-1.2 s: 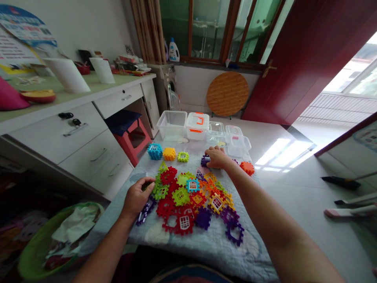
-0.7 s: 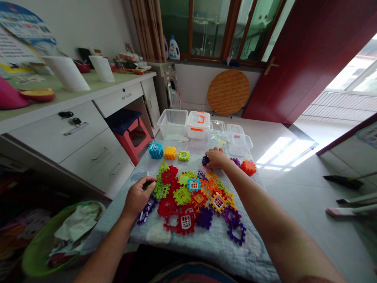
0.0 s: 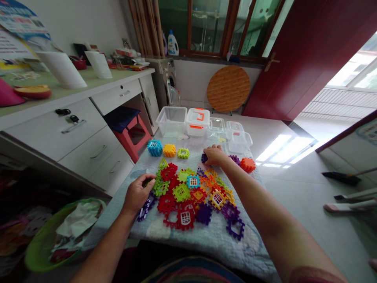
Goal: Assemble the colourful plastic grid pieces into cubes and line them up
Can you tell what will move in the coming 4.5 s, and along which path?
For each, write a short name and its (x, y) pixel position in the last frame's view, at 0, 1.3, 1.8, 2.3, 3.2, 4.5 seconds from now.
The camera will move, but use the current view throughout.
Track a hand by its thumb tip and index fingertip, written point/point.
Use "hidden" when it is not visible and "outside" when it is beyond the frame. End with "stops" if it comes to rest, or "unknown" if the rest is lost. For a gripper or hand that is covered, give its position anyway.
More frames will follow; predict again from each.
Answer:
solid green square piece: hidden (159, 185) (159, 185) (153, 184) (154, 181) (184, 183)
yellow grid piece: hidden (212, 175) (219, 179) (217, 178) (216, 177) (217, 186)
left hand: (154, 180)/(155, 178) (155, 180)/(155, 178) (147, 174)/(153, 176) (156, 186)/(156, 176) (153, 187)/(159, 174) (183, 193)/(184, 175)
right hand: (206, 164)/(206, 156) (217, 178)/(217, 175) (226, 174)/(226, 173) (226, 180)/(222, 179) (218, 182)/(218, 175) (227, 183)/(219, 177)

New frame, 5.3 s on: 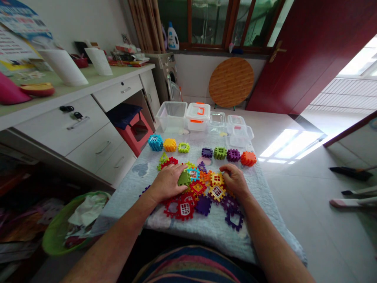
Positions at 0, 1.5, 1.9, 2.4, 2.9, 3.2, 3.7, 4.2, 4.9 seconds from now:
solid green square piece: (184, 179) (189, 175) (223, 148) stops
green grid piece: (160, 168) (160, 168) (160, 168) (160, 168) (160, 168) (160, 168) (160, 168) (168, 167) (207, 178)
left hand: (186, 186)/(189, 168) (158, 158)/(162, 157) (161, 162)/(163, 159) (162, 162)/(163, 160) (163, 162)/(163, 160) (159, 163)/(160, 160) (163, 171)/(161, 163) (168, 168)/(173, 167) (197, 181)/(201, 183)
right hand: (226, 174)/(220, 172) (190, 184)/(192, 175) (221, 155)/(220, 146) (220, 156)/(220, 146) (220, 156)/(220, 147) (220, 156)/(219, 142) (216, 173)/(213, 170) (216, 173)/(215, 171) (204, 183)/(204, 174)

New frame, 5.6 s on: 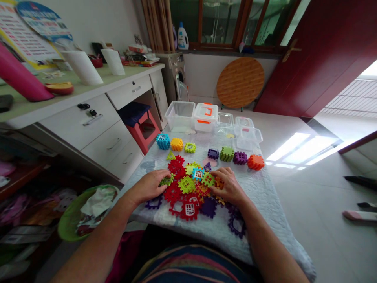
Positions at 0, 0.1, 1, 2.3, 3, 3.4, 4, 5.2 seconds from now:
green grid piece: (209, 179) (210, 178) (217, 173) (208, 168) (227, 151) hidden hidden hidden
green grid piece: (167, 180) (167, 179) (201, 173) (207, 166) (227, 149) stops
solid dark purple square piece: (209, 207) (209, 207) (209, 207) (209, 207) (209, 207) (209, 207) (210, 204) (230, 178)
left hand: (166, 185)/(172, 181) (166, 184)/(171, 182) (202, 169)/(206, 170) (171, 160)/(172, 158) stops
right hand: (210, 186)/(209, 175) (211, 185)/(210, 175) (218, 180)/(214, 166) (208, 173)/(207, 162) (228, 156)/(227, 145) (230, 176)/(229, 169) (211, 206)/(211, 204) (228, 184)/(229, 176)

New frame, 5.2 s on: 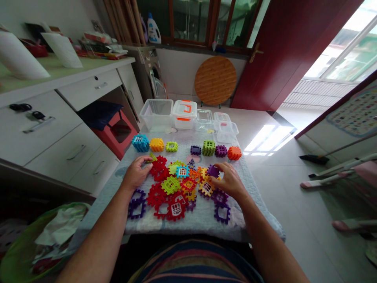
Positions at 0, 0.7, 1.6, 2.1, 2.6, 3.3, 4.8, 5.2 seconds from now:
solid dark purple square piece: (213, 171) (222, 147) (223, 146) (194, 146) stops
dark purple frame piece: (222, 212) (222, 212) (222, 212) (222, 212) (222, 212) (222, 213) (224, 178) (223, 181)
purple window piece: (220, 197) (220, 197) (220, 197) (220, 197) (220, 197) (220, 197) (222, 187) (222, 188)
left hand: (152, 164)/(152, 160) (152, 164)/(152, 160) (151, 164)/(152, 160) (151, 164)/(152, 160) (151, 164)/(152, 161) (150, 163)/(149, 159) (160, 173)/(159, 163) (162, 165)/(161, 159)
right hand: (211, 177)/(212, 169) (224, 152)/(220, 145) (221, 151)/(221, 142) (197, 152)/(195, 145) (195, 155)/(195, 146) (216, 214)/(216, 176) (227, 179)/(223, 178) (222, 184)/(223, 173)

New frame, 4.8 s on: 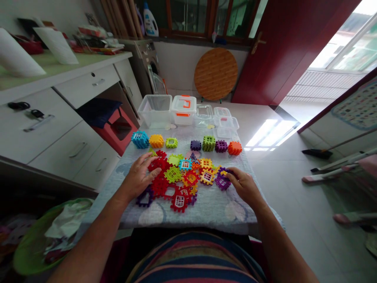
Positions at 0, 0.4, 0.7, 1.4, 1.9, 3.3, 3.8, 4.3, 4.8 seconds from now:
dark purple frame piece: (224, 174) (223, 177) (223, 176) (194, 142) stops
purple window piece: (222, 182) (222, 183) (222, 182) (222, 182) (222, 182) (222, 182) (222, 182) (221, 181) (227, 171)
left hand: (160, 170)/(159, 159) (162, 162)/(161, 155) (158, 159)/(156, 152) (154, 159)/(154, 156) stops
right hand: (227, 174)/(223, 173) (222, 179)/(223, 168) (223, 183)/(220, 171) (197, 147)/(196, 141) (197, 145)/(196, 137) (197, 147)/(194, 139) (197, 143)/(197, 134) (219, 186)/(219, 171) (228, 170)/(225, 173)

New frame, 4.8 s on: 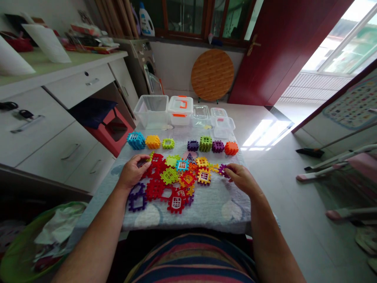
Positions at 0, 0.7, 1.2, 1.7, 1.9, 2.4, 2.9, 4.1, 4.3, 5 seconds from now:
yellow piece with white window: (204, 176) (211, 171) (214, 173) (219, 181) (219, 181) (213, 187) stops
yellow grid piece: (203, 162) (203, 162) (203, 162) (203, 162) (203, 162) (203, 162) (206, 159) (186, 159) (164, 145) (148, 138)
right hand: (224, 170)/(222, 174) (211, 180)/(209, 168) (212, 180)/(212, 170) (221, 187)/(217, 174) (218, 186)/(215, 173) (209, 174)/(208, 168) (206, 166)/(204, 158) (186, 167)/(184, 153) (165, 153)/(165, 143) (149, 145)/(151, 135)

